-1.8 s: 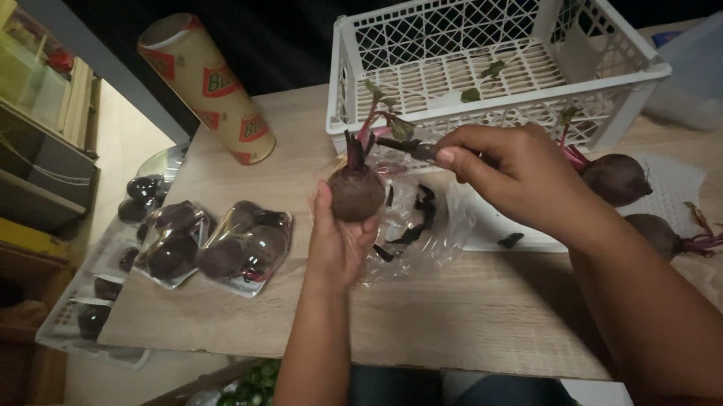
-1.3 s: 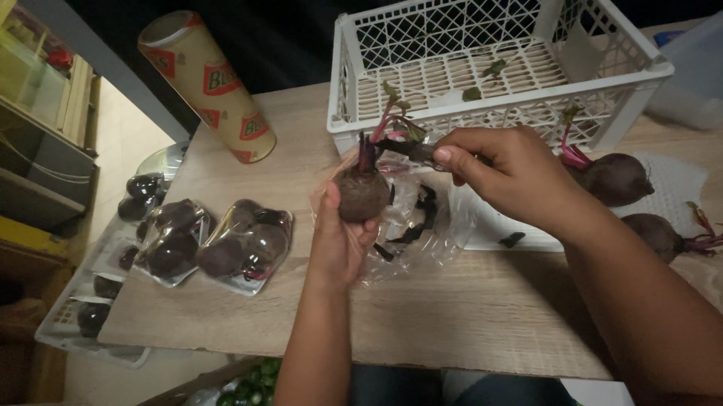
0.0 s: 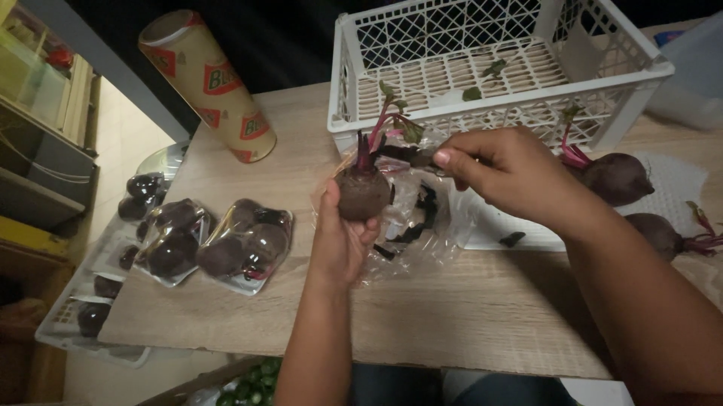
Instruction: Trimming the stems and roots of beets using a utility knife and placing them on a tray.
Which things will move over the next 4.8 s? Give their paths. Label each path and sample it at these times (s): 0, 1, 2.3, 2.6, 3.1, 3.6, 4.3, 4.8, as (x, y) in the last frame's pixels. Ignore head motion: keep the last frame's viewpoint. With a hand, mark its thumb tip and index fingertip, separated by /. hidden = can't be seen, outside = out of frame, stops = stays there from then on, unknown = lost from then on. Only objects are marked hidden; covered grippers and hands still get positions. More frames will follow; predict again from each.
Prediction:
green utility knife: (429, 159) (427, 170) (421, 169) (418, 172) (423, 167) (426, 167) (418, 176) (422, 176)
left hand: (328, 178)/(359, 179) (325, 178)/(363, 180) (324, 176)/(369, 178) stops
right hand: (443, 151)/(444, 177) (435, 166)/(434, 180) (433, 167)/(431, 183) (426, 179)/(423, 176) (430, 175)/(424, 166) (430, 179)/(425, 168) (420, 189)/(414, 171) (416, 188)/(417, 172)

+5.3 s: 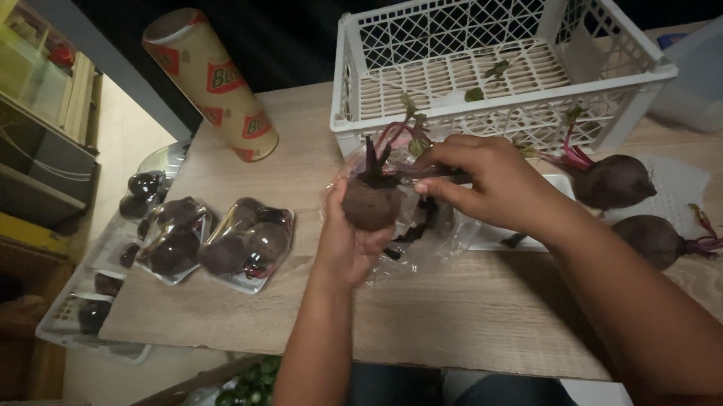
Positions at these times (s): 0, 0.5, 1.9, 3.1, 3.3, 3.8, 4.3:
beet with leafy stems: (372, 202) (372, 202) (362, 191) (335, 189) (347, 189) (335, 192) (326, 197)
green utility knife: (427, 175) (433, 172) (442, 159) (443, 169) (433, 195) (414, 334) (463, 276)
left hand: (344, 177)/(381, 174) (343, 180)/(375, 180) (333, 177)/(373, 174) (377, 196)/(305, 169) (381, 195)/(324, 171) (373, 188)/(308, 180) (364, 194)/(294, 189)
right hand: (419, 187)/(417, 173) (418, 187)/(418, 174) (437, 169)/(432, 158) (464, 175)/(466, 169) (460, 195)/(462, 183) (450, 338)/(438, 321) (481, 263)/(468, 256)

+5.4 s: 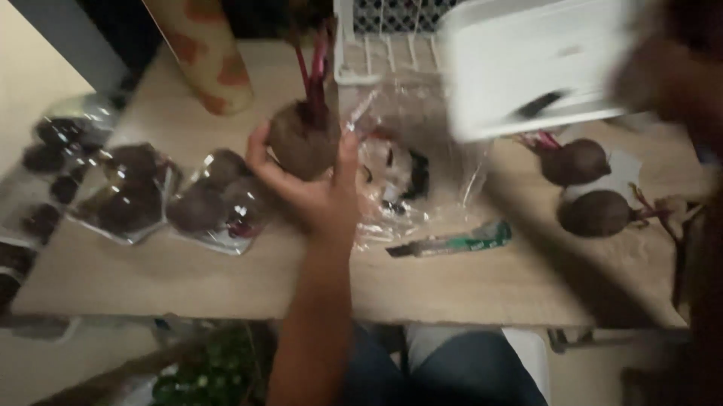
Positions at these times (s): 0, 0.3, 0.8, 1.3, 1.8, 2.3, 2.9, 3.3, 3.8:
beet with leafy stems: (303, 140) (302, 146) (308, 141) (325, 140) (557, 192) (480, 163) (470, 161) (474, 161) (468, 152)
round dark beet: (594, 213) (594, 213) (594, 213) (592, 213) (598, 203) (546, 162) (529, 159) stops
large beet with pink stems: (575, 162) (575, 162) (575, 162) (575, 162) (575, 162) (575, 162) (572, 160) (564, 164) (551, 172)
white foam tray: (537, 65) (443, 80) (601, 88) (518, 170) stops
left hand: (346, 139)/(265, 130) (343, 142)/(265, 135) (346, 139)/(271, 131) (360, 142)/(290, 126) (588, 225)/(524, 156) (500, 176)/(460, 143) (490, 168)/(450, 150) (491, 162)/(449, 150) (502, 186)/(445, 145)
right hand: (615, 46)/outside (535, 74)/(544, 94) (602, 135)/(602, 131) (576, 196)/(597, 175) (603, 238)/(594, 209) (557, 194)/(534, 178) (571, 165)/(585, 132) (561, 163)/(581, 144) (555, 173)/(563, 157)

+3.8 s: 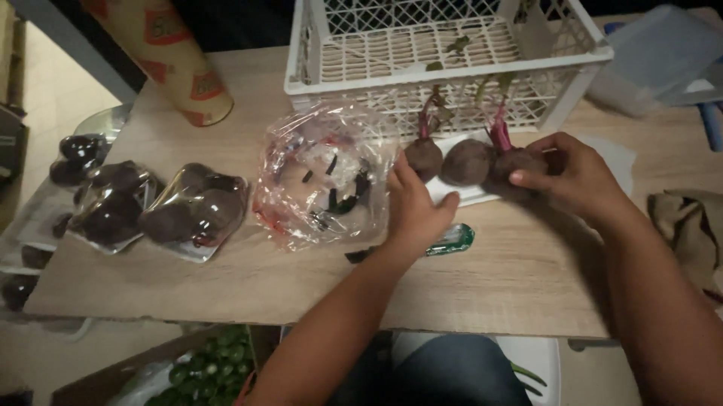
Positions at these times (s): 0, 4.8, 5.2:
white plastic crate: (438, 56) (313, 193) (229, 243)
left hand: (458, 193)/(401, 151) (374, 218)/(376, 202) (311, 231)/(313, 223)

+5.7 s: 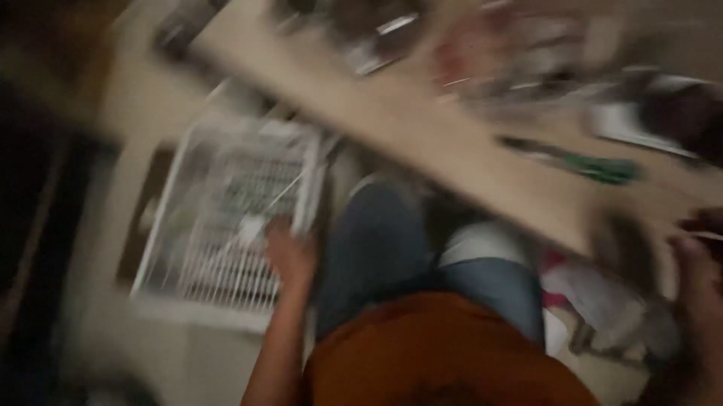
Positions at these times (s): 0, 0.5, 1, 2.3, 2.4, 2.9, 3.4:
beet with leafy stems: (633, 88) (633, 88) (633, 88) hidden hidden (442, 132) (407, 139)
round dark beet: (672, 113) (672, 113) (672, 113) hidden hidden (478, 144) (438, 159)
large beet with pink stems: (709, 126) (709, 126) (709, 126) hidden hidden (528, 150) (483, 170)
white foam tray: (644, 122) (644, 122) (644, 122) (469, 170) (459, 169) (465, 152) (429, 166)
white plastic crate: (232, 220) (318, 263) stops
white paper sheet: hidden (621, 148) (619, 148) outside (668, 396) hidden hidden
brown cloth: hidden hidden (692, 251) (692, 251) (692, 251) (692, 251) (673, 227)
right hand: (680, 244)/(680, 232) (647, 176)/(659, 149) (626, 181)/(638, 139) outside (709, 393)/(688, 371) (566, 339)/(550, 331) (668, 222)/(692, 183)

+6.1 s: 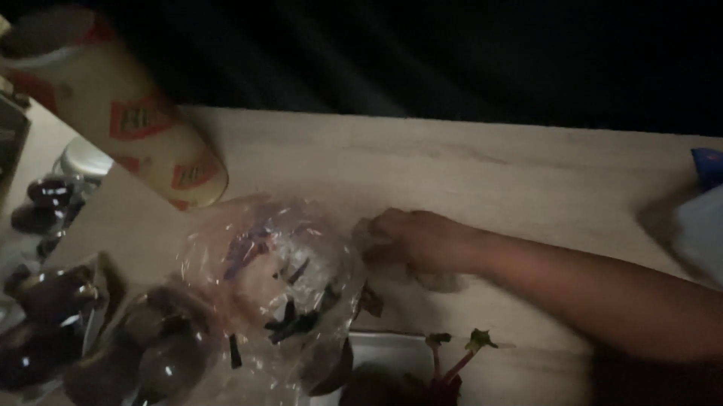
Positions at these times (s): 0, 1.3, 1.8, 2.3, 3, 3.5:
beet with leafy stems: (330, 367) (330, 367) (330, 367) (330, 367) (325, 373) (446, 323)
round dark beet: (378, 387) (378, 387) (378, 387) (378, 387) outside (478, 357)
large beet with pink stems: (435, 397) (435, 397) (435, 397) (435, 397) outside (536, 399)
white foam tray: (378, 361) (378, 361) (378, 361) (378, 361) (362, 374) (466, 332)
brown cloth: (401, 250) (455, 153) (616, 206) (551, 142) outside outside
right hand: (379, 219)/(370, 225) (442, 180)/(439, 171) (614, 172)/(600, 179) (577, 137)/(584, 127) outside/(566, 392) outside

